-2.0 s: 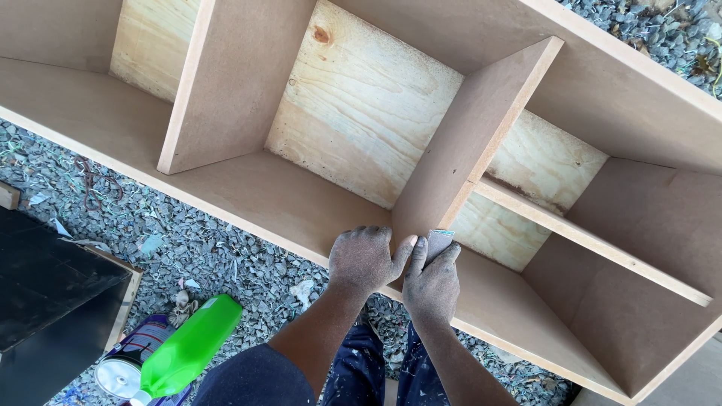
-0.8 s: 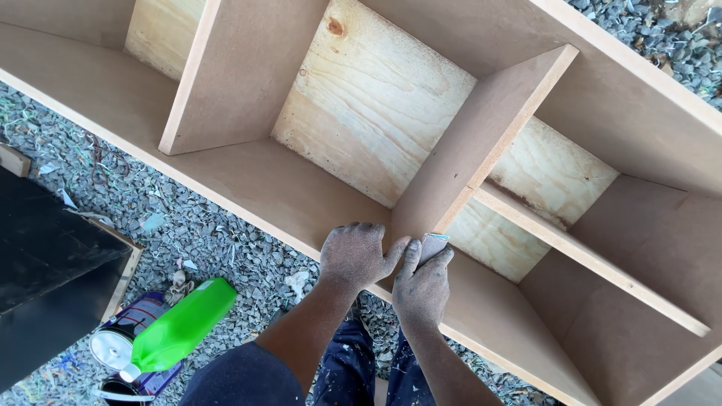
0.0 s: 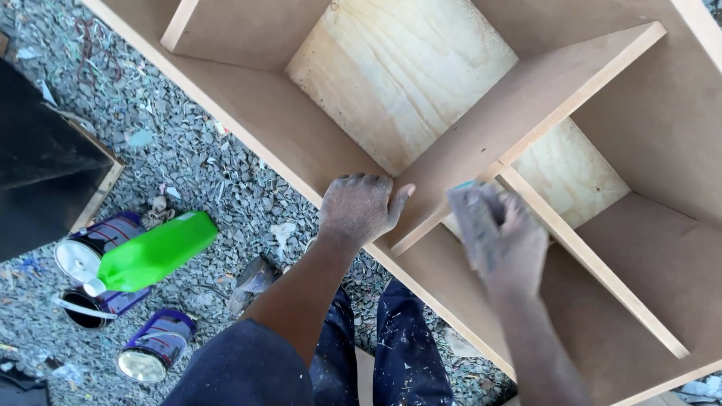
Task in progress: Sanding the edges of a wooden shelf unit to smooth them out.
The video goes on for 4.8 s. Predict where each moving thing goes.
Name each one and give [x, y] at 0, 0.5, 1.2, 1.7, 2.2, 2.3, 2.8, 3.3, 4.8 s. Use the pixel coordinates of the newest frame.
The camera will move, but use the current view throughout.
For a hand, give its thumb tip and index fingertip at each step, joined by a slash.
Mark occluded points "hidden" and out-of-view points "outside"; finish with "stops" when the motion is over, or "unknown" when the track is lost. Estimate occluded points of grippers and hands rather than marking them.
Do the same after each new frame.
folded gray sandpaper: [472, 209] [469, 190] [402, 239] [440, 213] [422, 231] [425, 238] [475, 210] [411, 249] [475, 196]
left hand: [410, 191]/[380, 198] [404, 187]/[381, 197] [410, 192]/[380, 200] [406, 191]/[379, 201] [404, 190]/[379, 202] [404, 190]/[380, 201] [405, 195]/[383, 199] [385, 197]/[379, 207] [399, 204]/[391, 206]
right hand: [477, 196]/[481, 200] [463, 179]/[487, 194] [402, 251]/[404, 236] [449, 230]/[453, 212] [418, 253]/[420, 225] [417, 254]/[440, 217] [449, 208]/[473, 209] [440, 228]/[455, 232] [477, 180]/[486, 175]

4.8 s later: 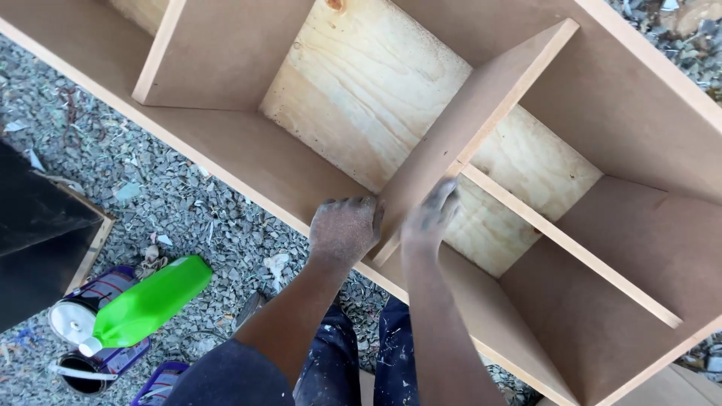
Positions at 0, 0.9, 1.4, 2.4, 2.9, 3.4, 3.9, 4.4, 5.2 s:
folded gray sandpaper: [444, 198] [425, 211] [425, 247] [439, 187] [432, 227] [418, 221] [403, 240] [400, 242] [393, 248]
left hand: [373, 216]/[367, 219] [374, 215]/[364, 216] [391, 221]/[367, 223] [389, 224]/[390, 222] [427, 205]/[421, 192] [438, 151]/[431, 154] [440, 146]/[436, 146] stops
right hand: [442, 183]/[452, 177] [411, 191]/[444, 206] [439, 229]/[463, 214] [407, 201]/[424, 186] [417, 246]/[408, 216] [382, 208]/[429, 219] [385, 222]/[416, 231] [356, 238]/[414, 230] [347, 272]/[407, 242]

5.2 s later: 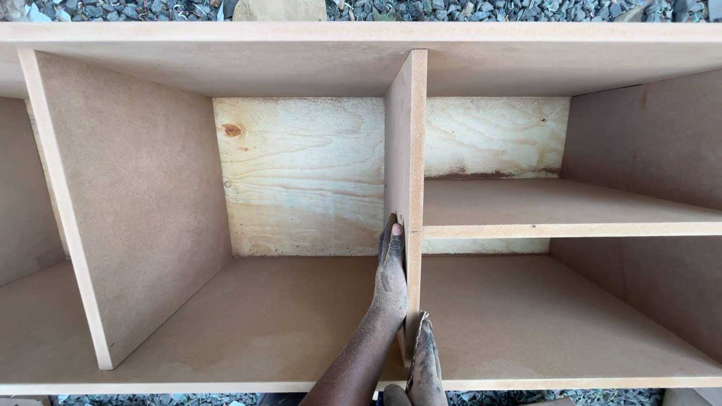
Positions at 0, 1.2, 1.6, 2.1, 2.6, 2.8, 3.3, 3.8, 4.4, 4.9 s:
folded gray sandpaper: [420, 338] [420, 312] [417, 285] [415, 269] [417, 279] [414, 325] [442, 291] [448, 277] [457, 269] [477, 305]
left hand: [393, 227]/[393, 214] [395, 227]/[392, 214] [405, 236]/[392, 218] [426, 259]/[393, 229] [392, 227]/[390, 214] [393, 228]/[389, 213] [392, 226]/[391, 212] [398, 238]/[395, 215] [421, 313]/[398, 227] [395, 260]/[408, 245]
right hand: [392, 396]/[428, 323] [396, 340]/[397, 311] [403, 308]/[421, 267] [398, 280]/[400, 233] [399, 320]/[385, 264] [384, 347]/[429, 305] [458, 291]/[452, 269] [472, 276]/[467, 269] [445, 292]/[467, 261] [483, 304]/[479, 286]

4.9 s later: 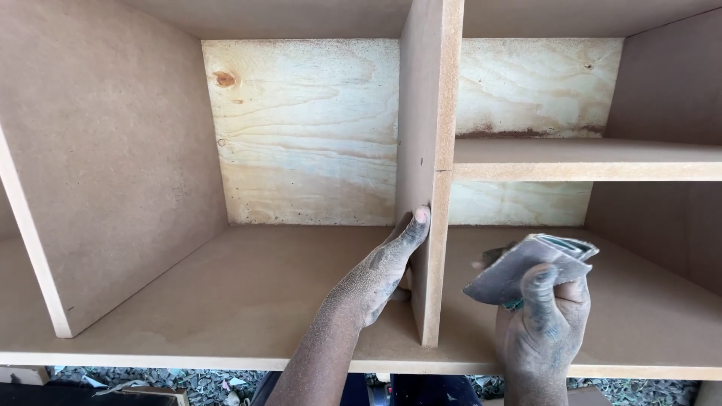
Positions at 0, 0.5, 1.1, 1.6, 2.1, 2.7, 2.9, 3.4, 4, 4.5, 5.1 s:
folded gray sandpaper: [528, 271] [476, 234] [470, 207] [447, 326] [451, 263] [432, 277] [443, 275] [449, 266] [445, 240] [445, 264] [436, 124]
left hand: [421, 207]/[432, 199] [416, 187]/[425, 208] [415, 181]/[435, 205] [414, 180]/[426, 201] [410, 179]/[440, 203] [412, 176]/[447, 202] [417, 178]/[446, 198] [421, 175]/[463, 194] [421, 180]/[454, 207] [423, 173]/[448, 196] [376, 153]/[440, 186]
right hand: [541, 268]/[528, 249] [447, 239]/[457, 241] [440, 224]/[455, 218] [432, 319]/[436, 307] [429, 273]/[438, 272] [449, 224]/[459, 257] [461, 225]/[475, 261] [479, 218]/[473, 234] [421, 263]/[458, 231] [424, 272]/[440, 240] [416, 139]/[434, 103]

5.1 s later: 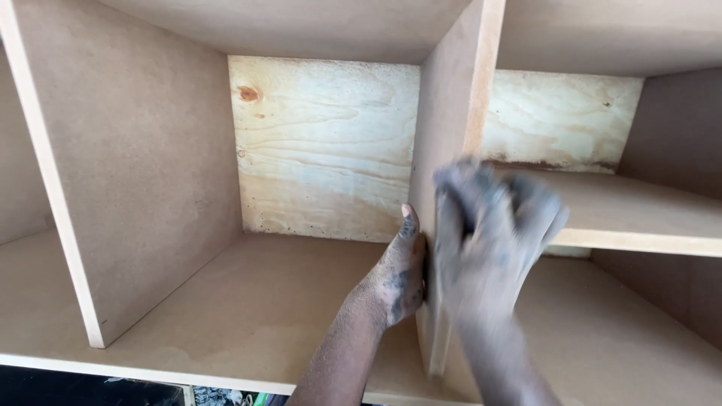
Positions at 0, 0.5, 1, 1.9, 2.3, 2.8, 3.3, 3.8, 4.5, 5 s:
folded gray sandpaper: [463, 189] [433, 195] [439, 244] [439, 209] [426, 183] [422, 175] [417, 174] [429, 284] [444, 187] [472, 217]
left hand: [402, 201]/[457, 227] [424, 206]/[432, 196] [407, 221]/[409, 208] [438, 210]/[439, 193] [427, 180]/[425, 170] [414, 186]/[422, 176] [414, 190]/[424, 184] [427, 287]/[437, 264] [484, 204]/[476, 153] [503, 219]/[429, 186]
right hand: [443, 198]/[464, 173] [430, 171]/[443, 182] [465, 160]/[443, 125] [434, 115]/[421, 107] [436, 141]/[446, 149] [436, 247]/[442, 234] [371, 225]/[364, 207] [429, 178]/[418, 161] [511, 151]/[514, 163] [517, 150]/[516, 166]

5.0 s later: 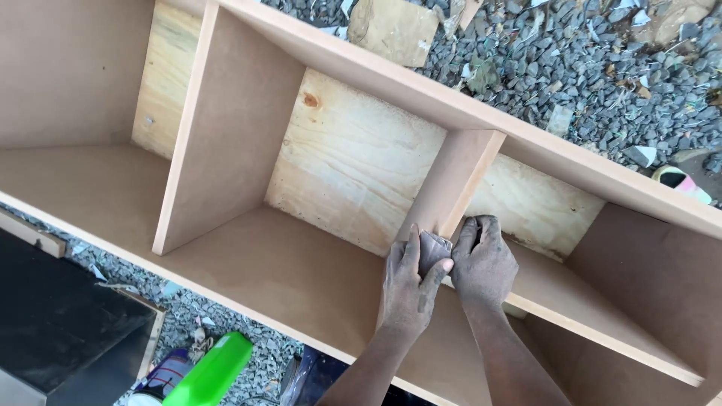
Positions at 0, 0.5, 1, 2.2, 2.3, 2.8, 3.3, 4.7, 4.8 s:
folded gray sandpaper: [433, 251] [477, 174] [479, 166] [465, 309] [467, 304] [469, 278] [479, 275] [436, 273] [446, 262]
left hand: [449, 259]/[415, 224] [494, 183]/[468, 170] [492, 174]/[463, 155] [381, 318]/[370, 323] [390, 319]/[373, 327] [400, 336]/[371, 332] [389, 322]/[370, 331] [390, 281]/[401, 293] [388, 281]/[402, 292]
right hand: [475, 222]/[472, 231] [480, 228]/[476, 225] [486, 229]/[483, 220] [450, 308]/[455, 308] [453, 301]/[459, 304] [458, 267]/[466, 265] [471, 252]/[479, 267] [435, 263]/[448, 260] [432, 272]/[447, 271]

